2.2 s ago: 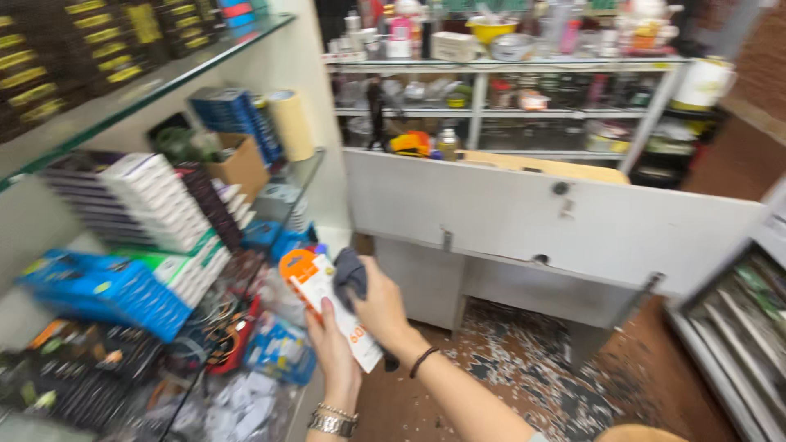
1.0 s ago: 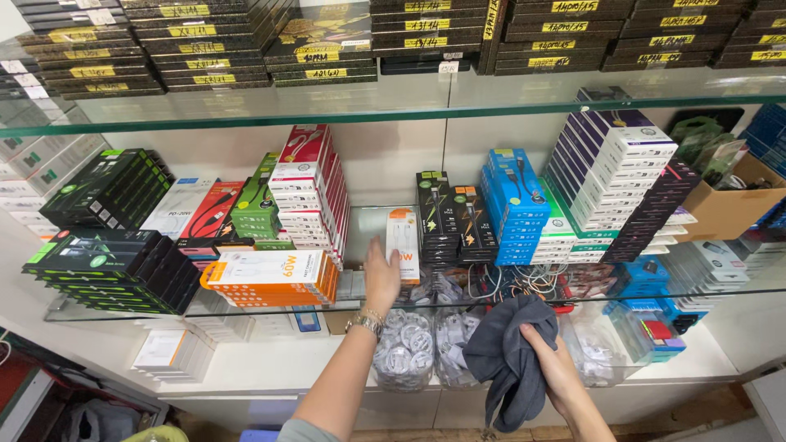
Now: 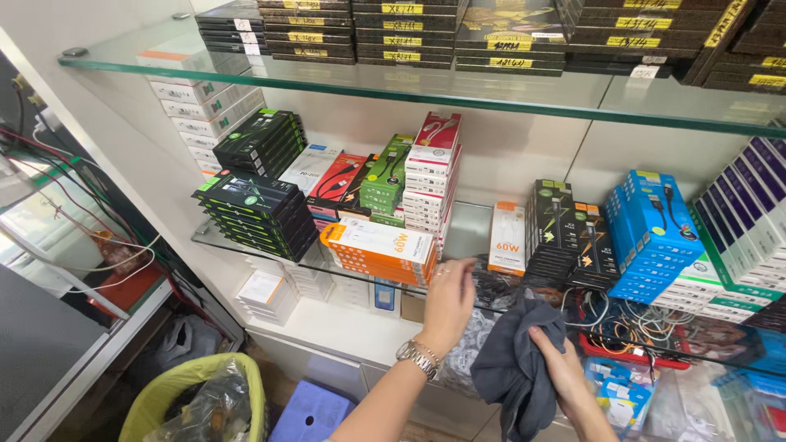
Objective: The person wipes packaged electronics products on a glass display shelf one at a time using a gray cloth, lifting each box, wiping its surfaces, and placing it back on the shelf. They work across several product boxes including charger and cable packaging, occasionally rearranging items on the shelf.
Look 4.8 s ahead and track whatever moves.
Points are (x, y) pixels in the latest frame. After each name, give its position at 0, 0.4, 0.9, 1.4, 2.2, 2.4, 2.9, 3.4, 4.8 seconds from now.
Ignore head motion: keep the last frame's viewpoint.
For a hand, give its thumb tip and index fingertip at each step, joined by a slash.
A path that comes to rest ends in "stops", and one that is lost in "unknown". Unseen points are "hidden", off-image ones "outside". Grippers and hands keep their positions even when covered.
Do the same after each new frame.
gray cloth: (516, 365) (569, 382) (513, 353) (468, 301) (546, 314) (550, 317) (531, 367) (522, 356) (574, 376)
white and orange 60W cable box: (378, 239) (378, 239) (379, 240) (454, 271) (512, 320) (518, 325) (509, 304) (505, 264) (512, 243)
white and orange 60W cable box: hidden hidden hidden (381, 243) (381, 243) (381, 243) (381, 243) (381, 243) (517, 312)
left hand: (469, 277)/(472, 262) (516, 288)/(520, 250) (388, 235)/(342, 250) (436, 290)/(463, 274) (517, 342)/(512, 316) (531, 347)/(526, 319) (508, 288)/(514, 280) (508, 275)/(501, 259) (526, 338)/(513, 307)
right hand: (535, 330)/(527, 329) (589, 359)/(581, 354) (531, 325)/(522, 325) (463, 321)/(479, 273) (550, 301)/(551, 279) (551, 301)/(544, 284) (526, 339)/(528, 325) (520, 333)/(525, 323) (567, 380)/(602, 341)

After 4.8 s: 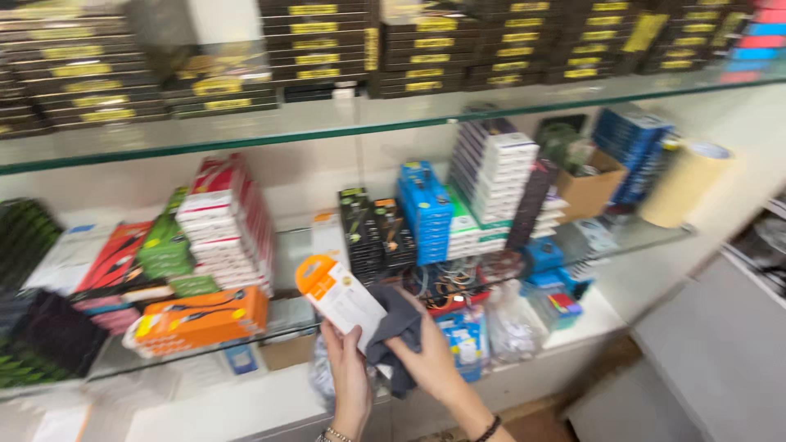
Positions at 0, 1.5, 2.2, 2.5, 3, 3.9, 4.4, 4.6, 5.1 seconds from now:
gray cloth: (393, 334) outside outside outside outside outside (415, 386) (431, 331) (431, 276)
white and orange 60W cable box: (344, 304) outside outside outside outside (518, 424) (360, 280) (329, 242) (339, 236)
left hand: (350, 324)/(336, 302) outside outside outside outside (490, 402)/(520, 401) (346, 289)/(328, 265) (317, 234)/(302, 221) (332, 229)/(312, 216)
right hand: (388, 340)/(403, 296) outside outside outside outside outside (432, 347)/(445, 345) (456, 300)/(464, 297) (414, 272)/(452, 250)

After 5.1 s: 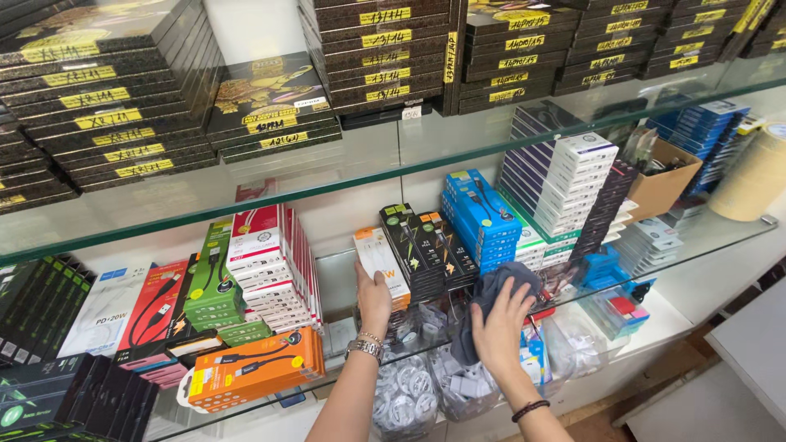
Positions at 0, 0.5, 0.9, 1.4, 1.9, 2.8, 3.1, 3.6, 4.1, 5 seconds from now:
gray cloth: (494, 304) (500, 295) (500, 295) (500, 295) (500, 295) (500, 295) (500, 295) (500, 295) (500, 295) (465, 317)
orange cable box: (252, 366) (252, 366) (252, 366) (252, 366) (252, 366) (252, 366) (252, 366) (252, 352) (325, 349) (470, 385)
left hand: (377, 260)/(351, 246) (383, 267)/(358, 263) (374, 267)/(361, 262) (374, 270)/(357, 263) (369, 264)/(351, 264) (374, 263)/(354, 259) (362, 284)/(353, 272) (243, 365)/(205, 382) (316, 360)/(306, 338) (461, 362)/(464, 345)
right hand: (472, 300)/(516, 273) (467, 324)/(495, 285) (414, 313)/(411, 292) (406, 313)/(406, 293) (433, 237)/(439, 228) (411, 243)/(425, 222) (378, 273)/(373, 266) (293, 372)/(290, 317) (385, 363)/(394, 320) (474, 337)/(482, 305)

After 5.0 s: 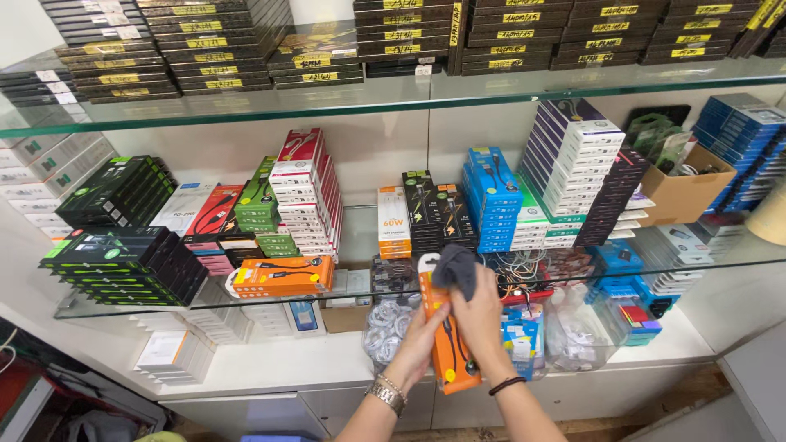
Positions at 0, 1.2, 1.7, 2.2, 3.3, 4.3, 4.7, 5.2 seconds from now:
gray cloth: (456, 273) (423, 324) (442, 291) (479, 306) (443, 295) (451, 287) (475, 285) (429, 326)
orange cable box: (447, 329) (359, 249) (373, 230) (377, 203) (390, 201) stops
orange cable box: (280, 273) (280, 273) (280, 273) (280, 273) (284, 272) (410, 306) (443, 317) (404, 262)
left hand: (440, 302)/(449, 294) (352, 263)/(335, 250) (365, 245)/(352, 228) (366, 204)/(356, 195) (314, 259)/(287, 263) (403, 304)/(398, 285) (441, 323)/(436, 303) (400, 268)/(406, 266)
right hand: (455, 284)/(470, 261) (418, 299)/(427, 274) (440, 275)/(458, 257) (481, 288)/(496, 270) (448, 282)/(453, 268) (442, 276)/(452, 252) (473, 259)/(472, 253) (424, 303)/(433, 278)

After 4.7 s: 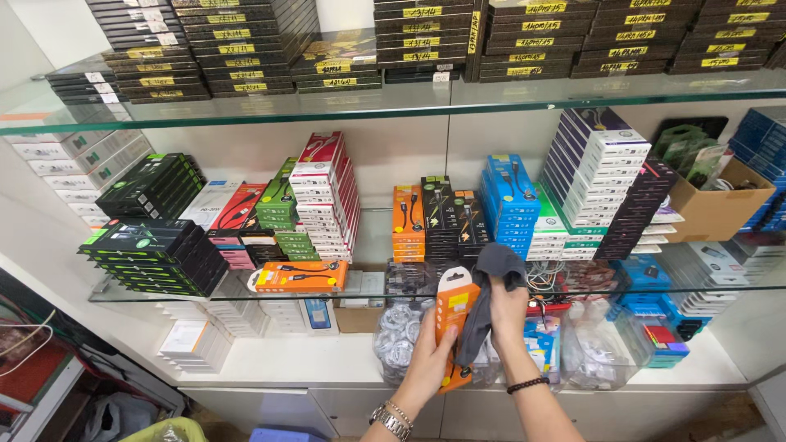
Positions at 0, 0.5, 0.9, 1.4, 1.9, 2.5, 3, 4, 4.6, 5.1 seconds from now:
gray cloth: (489, 295) (440, 332) (454, 334) (473, 322) (435, 324) (406, 318) (442, 315) (446, 326) (457, 321) (455, 323)
orange cable box: (454, 325) (417, 267) (400, 203) (408, 207) (407, 203) (407, 203) (407, 203) (407, 203) hidden hidden
orange cable box: (298, 276) (298, 276) (298, 276) (298, 276) (298, 272) (388, 286) (400, 282) (423, 275) (405, 197) (408, 197)
left hand: (451, 332)/(447, 310) (412, 273)/(417, 271) (388, 193)/(387, 199) (397, 185)/(390, 190) (304, 265)/(260, 292) (382, 305)/(398, 293) (446, 330)/(448, 306) (411, 259)/(419, 260) (395, 173)/(388, 175) (391, 176)/(380, 176)
right hand: (487, 268)/(487, 262) (434, 309)/(445, 285) (451, 324)/(463, 300) (478, 309)/(491, 289) (446, 305)/(449, 293) (415, 325)/(413, 280) (449, 301)/(454, 266) (434, 305)/(445, 278) (457, 309)/(469, 289) (462, 306)/(472, 287)

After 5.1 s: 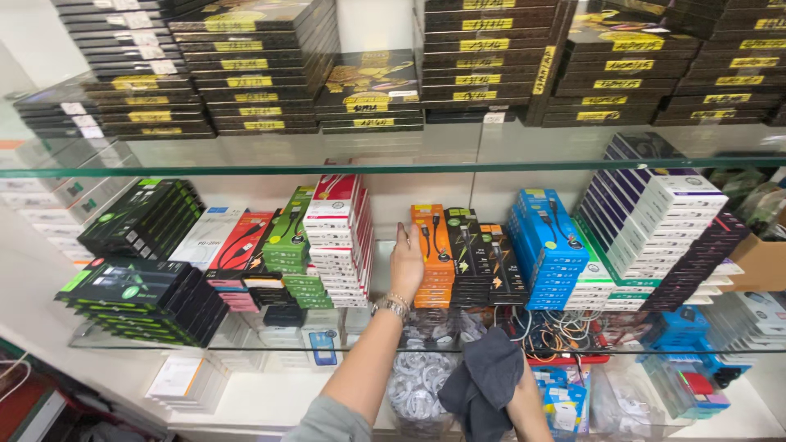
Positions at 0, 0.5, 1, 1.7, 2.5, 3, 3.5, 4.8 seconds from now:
gray cloth: (483, 381) (425, 393) (412, 354) (349, 341) (481, 359) (459, 417) (438, 396) (433, 371)
black and green cable box: (123, 282) (123, 282) (123, 281) (349, 303) (429, 372) (410, 338) (392, 339) (389, 264)
left hand: (416, 215)/(401, 212) (422, 345)/(412, 327) (131, 267)/(117, 303) (327, 351)/(344, 331) (419, 375)/(420, 359) (405, 342)/(406, 337) (395, 377)/(384, 346) (330, 311)/(321, 300)
right hand: (491, 362)/(500, 337) (428, 382)/(430, 337) (427, 332)/(414, 327) (345, 371)/(360, 339) (477, 355)/(483, 324) (443, 386)/(448, 357) (415, 354)/(425, 339) (429, 345)/(426, 326)

